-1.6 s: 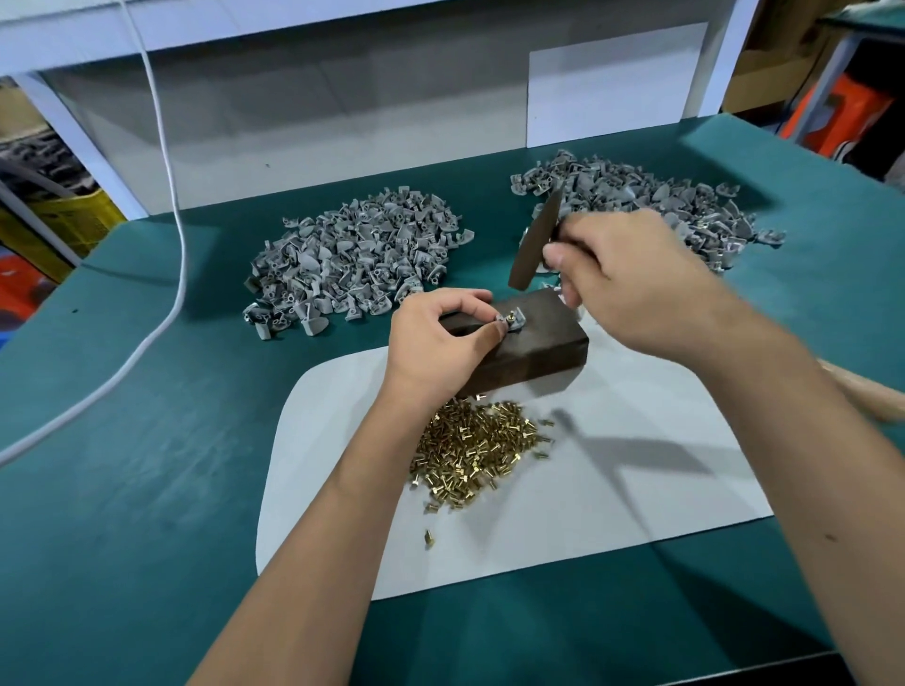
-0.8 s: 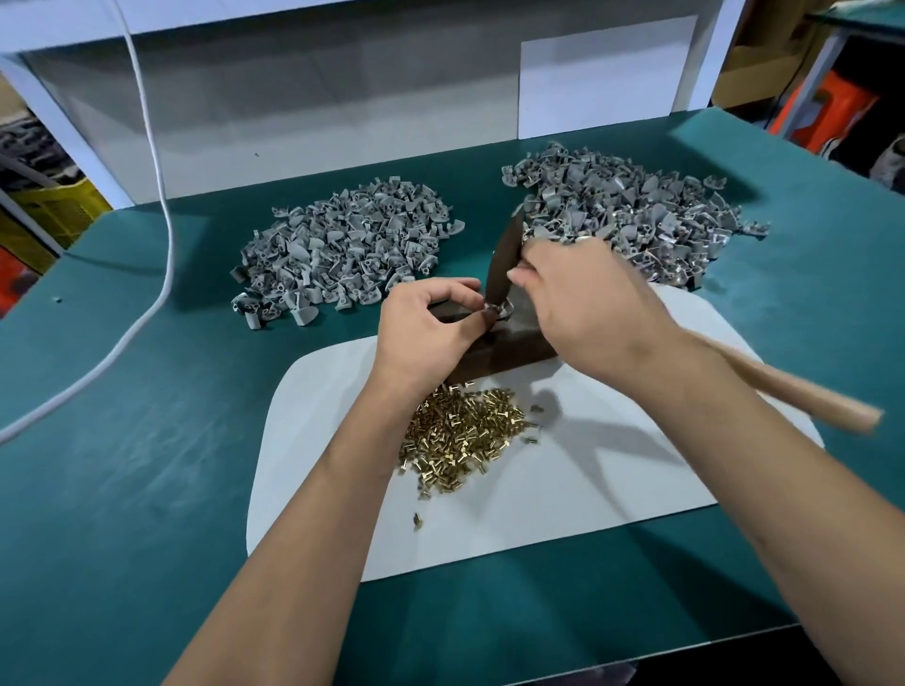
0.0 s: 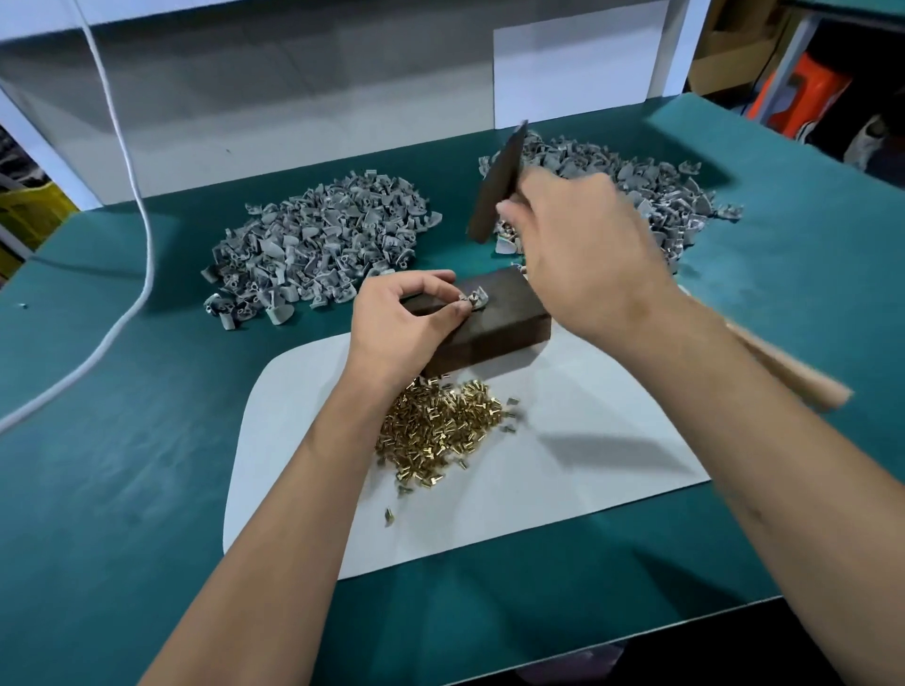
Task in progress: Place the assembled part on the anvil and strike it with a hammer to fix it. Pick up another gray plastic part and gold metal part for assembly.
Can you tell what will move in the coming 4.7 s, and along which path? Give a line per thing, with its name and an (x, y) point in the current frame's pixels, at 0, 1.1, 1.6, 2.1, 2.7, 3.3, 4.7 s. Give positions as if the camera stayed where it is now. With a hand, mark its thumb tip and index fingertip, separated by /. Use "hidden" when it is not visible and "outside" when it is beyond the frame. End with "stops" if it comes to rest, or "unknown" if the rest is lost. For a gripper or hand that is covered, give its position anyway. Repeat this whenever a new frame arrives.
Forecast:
hammer with wooden handle: (682, 300) (752, 330) (702, 337) stops
small gray plastic part: hidden hidden hidden hidden hidden (339, 305) (456, 286)
left hand: (465, 307)/(462, 305) (462, 303)/(468, 309) (462, 307)/(465, 310) (342, 295)/(346, 285) (330, 301)/(324, 279) (348, 315)/(346, 293) (475, 301)/(457, 270)
right hand: (500, 207)/(515, 220) (588, 346)/(594, 335) (471, 312)/(461, 296) (506, 254)/(542, 265) (370, 386)/(381, 375) (353, 440)/(348, 442) (475, 285)/(470, 261)

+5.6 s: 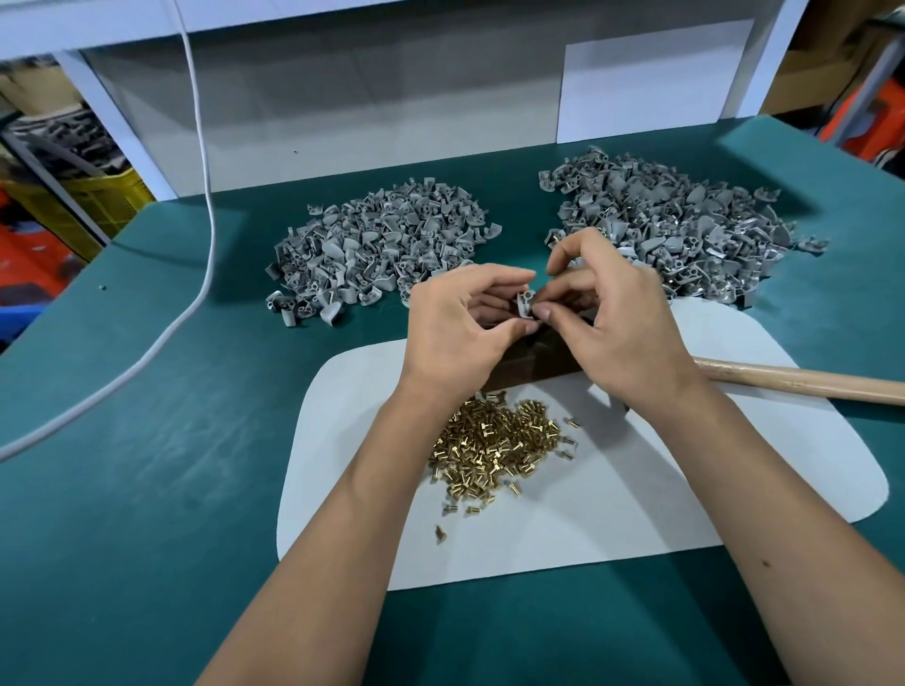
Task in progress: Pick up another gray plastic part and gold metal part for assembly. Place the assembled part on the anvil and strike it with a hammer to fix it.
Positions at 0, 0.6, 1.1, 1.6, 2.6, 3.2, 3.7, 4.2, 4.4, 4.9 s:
hammer with wooden handle: (792, 380) (792, 380) (792, 380) (792, 380) (792, 380) (849, 330) (757, 325) (770, 331) stops
small gray plastic part: (525, 303) (524, 311) (525, 303) (537, 288) (526, 282) (527, 316) stops
small gold rivet: hidden hidden (536, 305) (544, 286) (523, 287) (527, 312) stops
left hand: (533, 329)/(524, 282) (535, 333)/(522, 301) (541, 330)/(517, 289) (544, 314)/(538, 282) (527, 306)/(517, 262) (511, 323)/(508, 305) (513, 323)/(515, 319) stops
right hand: (540, 306)/(554, 274) (543, 317)/(539, 290) (544, 302)/(537, 297) (557, 285)/(554, 284) (583, 284)/(588, 302) (647, 279)/(651, 302) (585, 232)/(583, 252) (550, 272)/(566, 286) (547, 253)/(563, 267) (563, 236)/(578, 251)

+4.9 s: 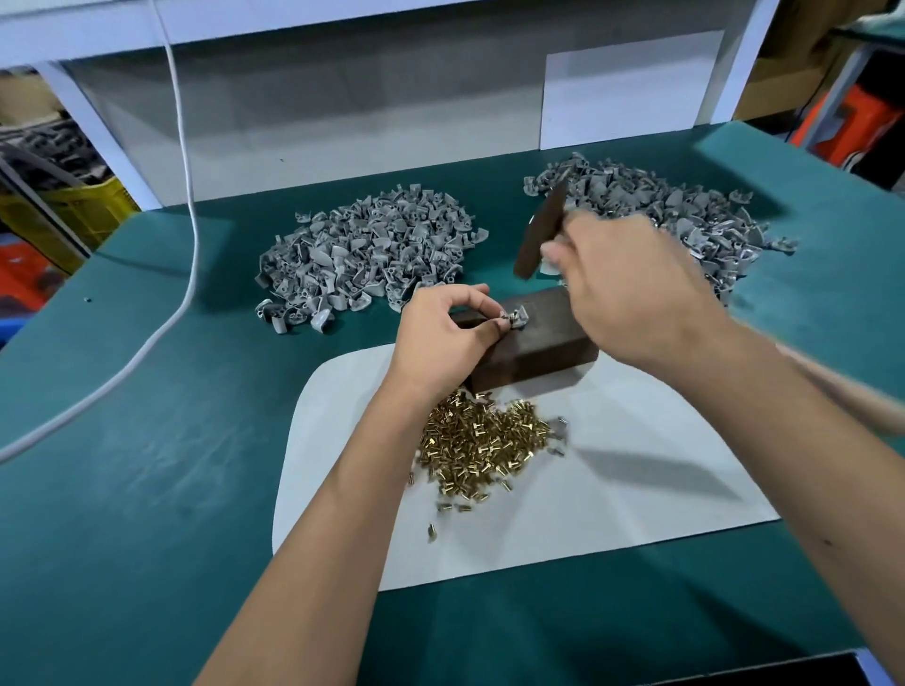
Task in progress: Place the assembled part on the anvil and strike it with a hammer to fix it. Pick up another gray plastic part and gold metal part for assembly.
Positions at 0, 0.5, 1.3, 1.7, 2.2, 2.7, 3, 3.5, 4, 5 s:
hammer with wooden handle: (735, 328) (748, 359) (832, 380) (766, 372) stops
small gray plastic part: hidden hidden hidden hidden hidden hidden hidden (392, 291) (454, 270) (520, 309)
left hand: (502, 326)/(504, 319) (502, 327)/(502, 321) (502, 322)/(510, 322) (508, 322)/(512, 325) (419, 296)/(423, 285) (407, 319)/(421, 304) (406, 322)/(419, 310) (397, 291)/(401, 281) (463, 288)/(454, 255) (526, 327)/(524, 291)
right hand: (548, 240)/(563, 254) (539, 277)/(556, 294) (637, 360)/(652, 341) (583, 318)/(585, 309) (537, 281)/(563, 290) (545, 269)/(605, 275) (442, 464)/(434, 446) (423, 512)/(424, 513) (480, 333)/(491, 321) (536, 308)/(560, 273)

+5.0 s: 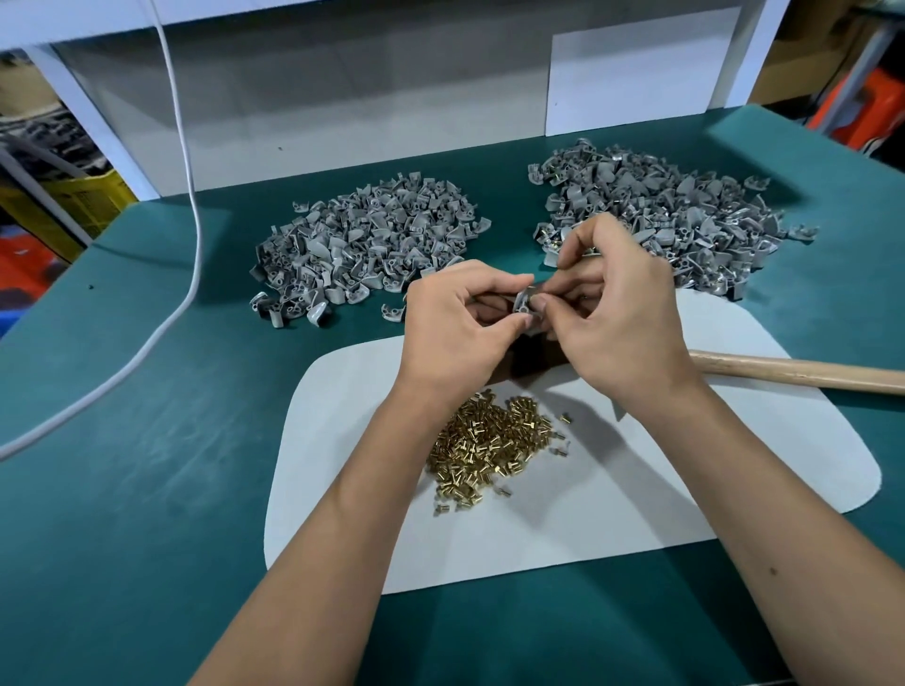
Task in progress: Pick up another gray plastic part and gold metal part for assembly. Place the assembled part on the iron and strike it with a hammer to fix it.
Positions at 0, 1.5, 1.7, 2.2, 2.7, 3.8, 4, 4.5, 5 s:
hammer with wooden handle: (785, 371) (785, 371) (785, 371) (785, 371) (837, 331) (743, 341) (753, 328) (753, 332) (818, 321)
small gold rivet: hidden (528, 287) (527, 288) (520, 300) (513, 310) stops
left hand: (528, 322)/(526, 284) (527, 315)/(517, 279) (530, 316)/(514, 283) (515, 311)/(511, 303) (505, 322)/(503, 314) (504, 325)/(504, 312) (503, 325)/(502, 313) (504, 323)/(502, 314) (506, 318)/(499, 305)
right hand: (538, 301)/(563, 264) (539, 288)/(537, 289) (538, 289)/(535, 291) (595, 293)/(599, 302) (647, 304)/(649, 309) (540, 241)/(547, 266) (551, 217)/(559, 239) (534, 260)/(554, 285) (592, 273)/(618, 300)

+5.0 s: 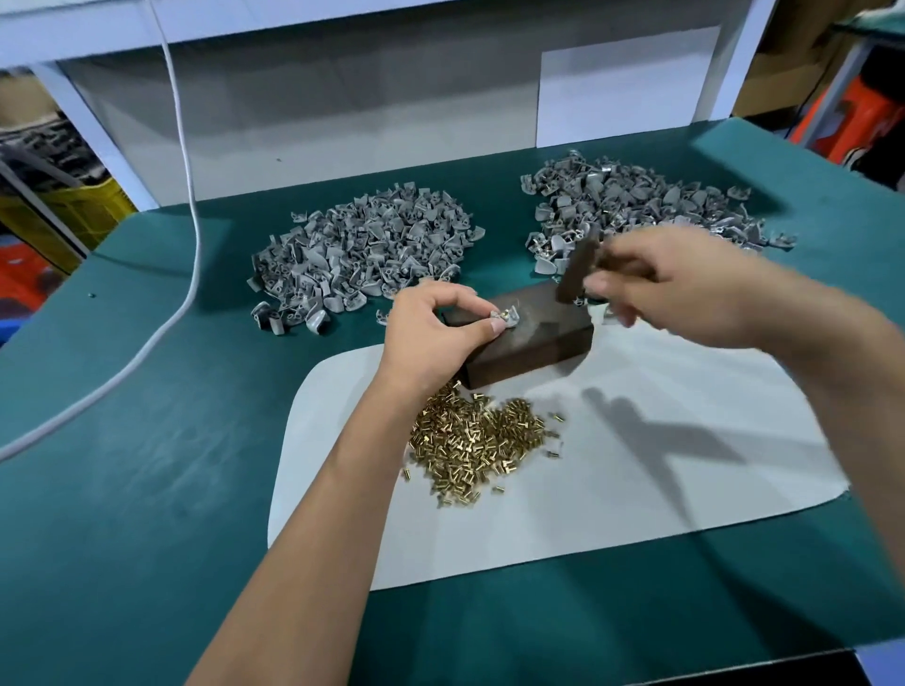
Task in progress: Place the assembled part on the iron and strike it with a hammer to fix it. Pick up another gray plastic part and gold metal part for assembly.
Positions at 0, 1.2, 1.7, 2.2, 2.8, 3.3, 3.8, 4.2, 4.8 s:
hammer with wooden handle: (785, 322) (765, 396) stops
small gray plastic part: (508, 317) (527, 293) hidden hidden hidden hidden hidden hidden hidden
small gray plastic part: hidden hidden hidden (399, 304) (466, 274) (500, 284) (510, 287) stops
left hand: (500, 323)/(494, 311) (441, 275)/(449, 287) (347, 327)/(347, 314) (407, 303)/(403, 291) (455, 269)/(467, 253) (491, 296)/(501, 261) (508, 298)/(508, 270) (508, 308)/(509, 277) (513, 309)/(512, 280)
right hand: (581, 280)/(606, 305) (530, 296)/(526, 287) (439, 383)/(429, 378) (408, 471)/(400, 471) (540, 279)/(524, 268) (534, 281)/(525, 268) (526, 284)/(517, 274) (525, 291)/(515, 285) (533, 293)/(524, 288)

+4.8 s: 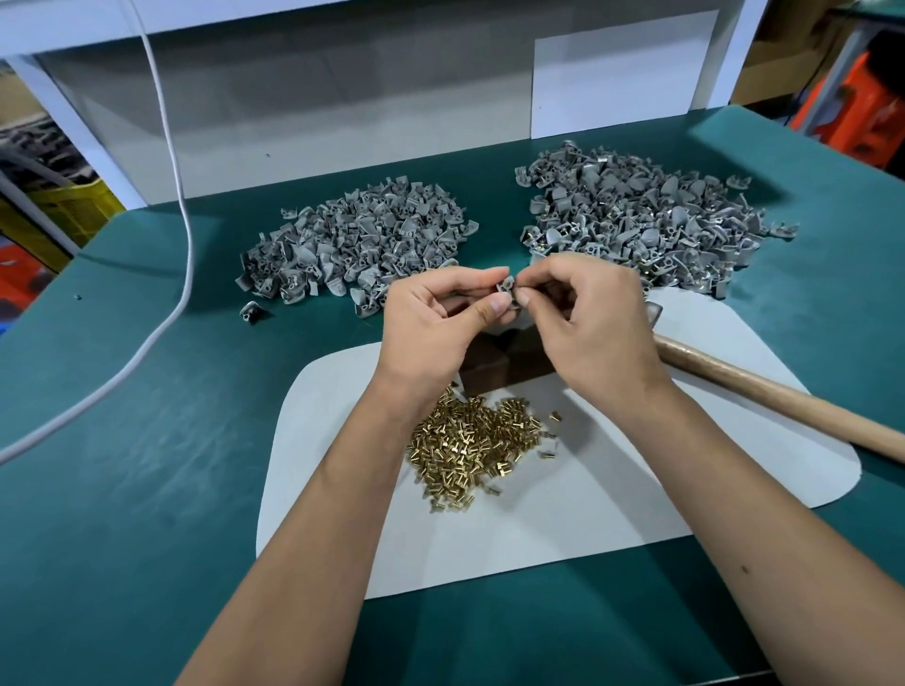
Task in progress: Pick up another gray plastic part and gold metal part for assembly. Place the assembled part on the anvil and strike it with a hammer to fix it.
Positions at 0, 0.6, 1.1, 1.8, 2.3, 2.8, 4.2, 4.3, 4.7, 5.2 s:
hammer with wooden handle: (775, 396) (775, 396) (775, 396) (775, 396) (775, 396) (786, 397) (741, 366) (748, 335) (742, 337) (749, 318)
small gray plastic part: (506, 289) (505, 289) (519, 276) (520, 286) (519, 290) (514, 306) (516, 319) stops
small gold rivet: (513, 294) (513, 290) hidden hidden (520, 291) hidden hidden (515, 314) stops
left hand: (506, 306)/(504, 276) (491, 294)/(501, 278) (514, 309)/(509, 261) (512, 302)/(515, 288) (525, 309)/(521, 289) (502, 298)/(502, 302) (503, 327)/(505, 323) stops
right hand: (526, 289)/(517, 284) (525, 287)/(520, 280) (536, 276)/(526, 269) (533, 286)/(526, 289) (533, 287)/(521, 290) (634, 337)/(675, 331) (532, 282)/(551, 299) (541, 261)/(566, 280) (539, 236)/(556, 251) (540, 262)/(561, 277)

